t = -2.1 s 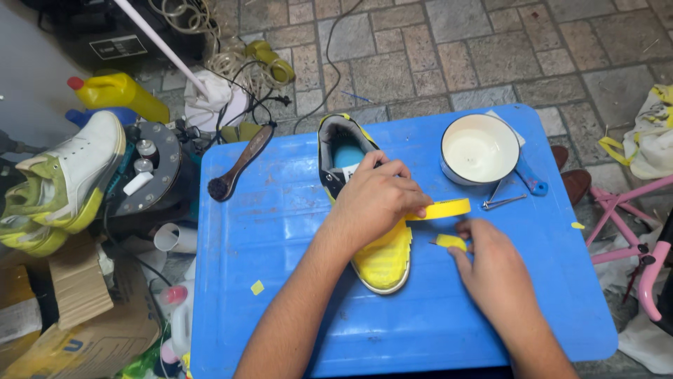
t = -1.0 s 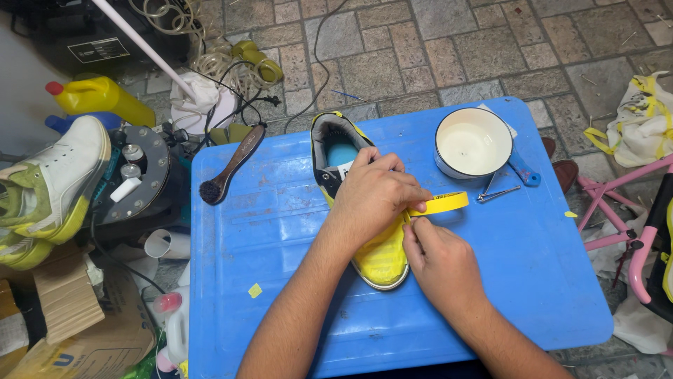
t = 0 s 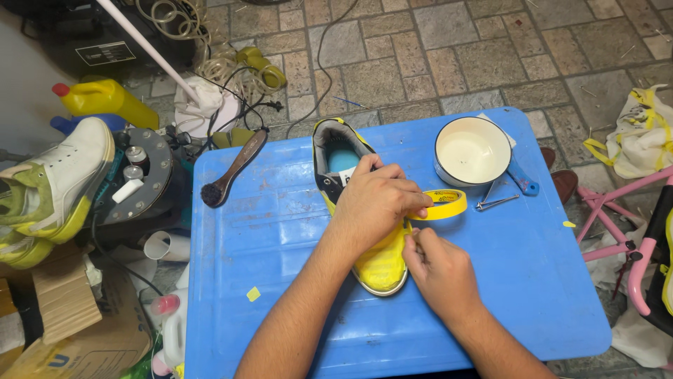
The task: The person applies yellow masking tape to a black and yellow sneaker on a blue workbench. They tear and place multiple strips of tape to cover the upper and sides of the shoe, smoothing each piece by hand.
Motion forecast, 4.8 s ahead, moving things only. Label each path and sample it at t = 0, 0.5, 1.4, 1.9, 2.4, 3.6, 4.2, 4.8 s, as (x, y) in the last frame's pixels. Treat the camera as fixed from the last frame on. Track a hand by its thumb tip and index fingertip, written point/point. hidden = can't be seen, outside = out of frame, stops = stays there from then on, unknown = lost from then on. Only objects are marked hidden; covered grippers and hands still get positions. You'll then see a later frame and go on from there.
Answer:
yellow masking tape roll: (437, 204) (467, 196) (271, 212) (271, 212) (271, 212) (357, 242) (364, 249) (400, 230)
small yellow cutter blade: (410, 230) (443, 251) hidden hidden hidden hidden (432, 251) hidden
left hand: (420, 214)/(427, 204) (424, 207)/(434, 193) (349, 231)/(323, 229) (345, 234)/(335, 225) (310, 219)/(281, 184) (345, 274)/(321, 236) (331, 253)/(326, 251) (334, 247)/(336, 239)
right hand: (407, 240)/(417, 239) (441, 260)/(453, 251) (379, 276)/(373, 232) (394, 237)/(399, 227) (395, 257)/(403, 223) (385, 258)/(369, 249) (378, 264)/(361, 229) (394, 232)/(416, 213)

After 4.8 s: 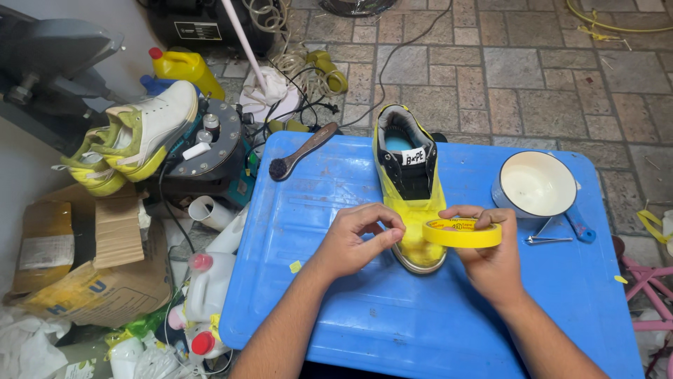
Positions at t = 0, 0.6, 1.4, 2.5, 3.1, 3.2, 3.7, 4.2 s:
yellow masking tape roll: (462, 233) (447, 210) (462, 210) stops
left hand: (396, 234)/(398, 228) (378, 199)/(356, 188) (376, 194)/(358, 190) (381, 195)/(368, 195) (380, 199)/(374, 194) (384, 206)/(383, 200) (403, 216)/(390, 207) (408, 200)/(392, 206)
right hand: (450, 236)/(477, 223) (464, 195)/(459, 191) (464, 204)/(483, 200) (467, 197)/(468, 191) (469, 199)/(468, 195) (469, 199)/(467, 195) (466, 197)/(465, 193) (462, 198)/(471, 194)

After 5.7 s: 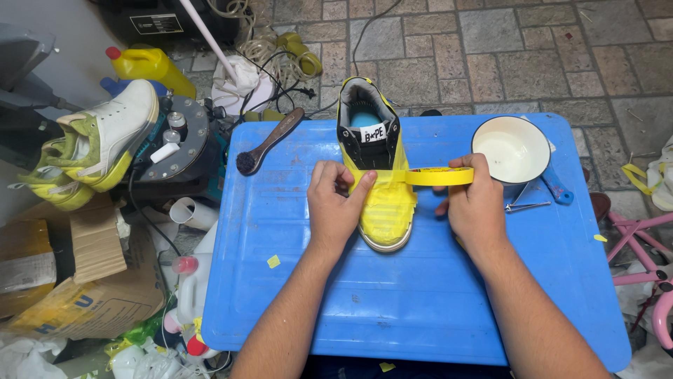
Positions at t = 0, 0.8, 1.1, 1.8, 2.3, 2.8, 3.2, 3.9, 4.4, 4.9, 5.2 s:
yellow masking tape roll: (440, 176) (442, 172) (440, 172) (446, 190) (444, 185) (446, 164) (444, 165) (442, 165) (443, 158) (302, 156) (297, 176)
small yellow cutter blade: hidden (461, 242) (461, 242) (470, 244) (461, 242) (440, 223) (419, 184) (416, 183) (421, 182) (450, 200) (457, 212)
left hand: (373, 174)/(349, 183) (371, 175)/(344, 174) (396, 176)/(374, 153) (417, 177)/(424, 163) (409, 193)/(426, 189) (423, 175)/(422, 169) (420, 170)/(424, 167) (419, 172)/(423, 168) (426, 164)/(431, 159) (302, 179)/(296, 171) (319, 191)/(308, 191)
right hand: (456, 178)/(454, 166) (458, 176)/(465, 161) (453, 178)/(466, 153) (461, 255)/(479, 241) (463, 253)/(470, 234) (438, 232)/(450, 226) (417, 199)/(426, 200) (412, 191)/(420, 191) (418, 199)/(428, 199) (435, 219)/(442, 209) (389, 226)/(394, 186)

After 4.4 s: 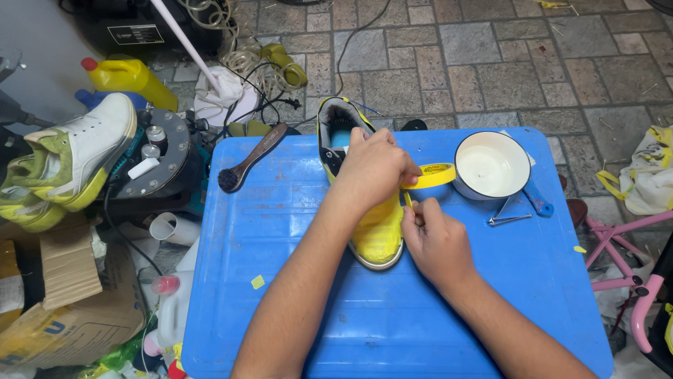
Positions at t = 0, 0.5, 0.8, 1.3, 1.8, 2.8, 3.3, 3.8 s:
yellow masking tape roll: (429, 176) (285, 180) (282, 195) (287, 198) stops
small yellow cutter blade: (408, 199) (437, 218) (444, 230) stops
black sneaker covered in yellow tape: (363, 183) (363, 183) (363, 183) (363, 183) (363, 183) (360, 195) stops
left hand: (413, 181)/(417, 175) (286, 203)/(280, 193) (305, 209)/(295, 209) (352, 218)/(337, 193) (365, 204)/(333, 207) (381, 175)/(385, 126) (371, 167)/(366, 145) (372, 165)/(366, 151)
right hand: (405, 216)/(415, 216) (423, 236)/(429, 226) (376, 245)/(380, 206) (380, 242)/(393, 192) (379, 245)/(381, 203) (387, 247)/(384, 208) (378, 205)/(391, 199) (372, 224)/(393, 193)

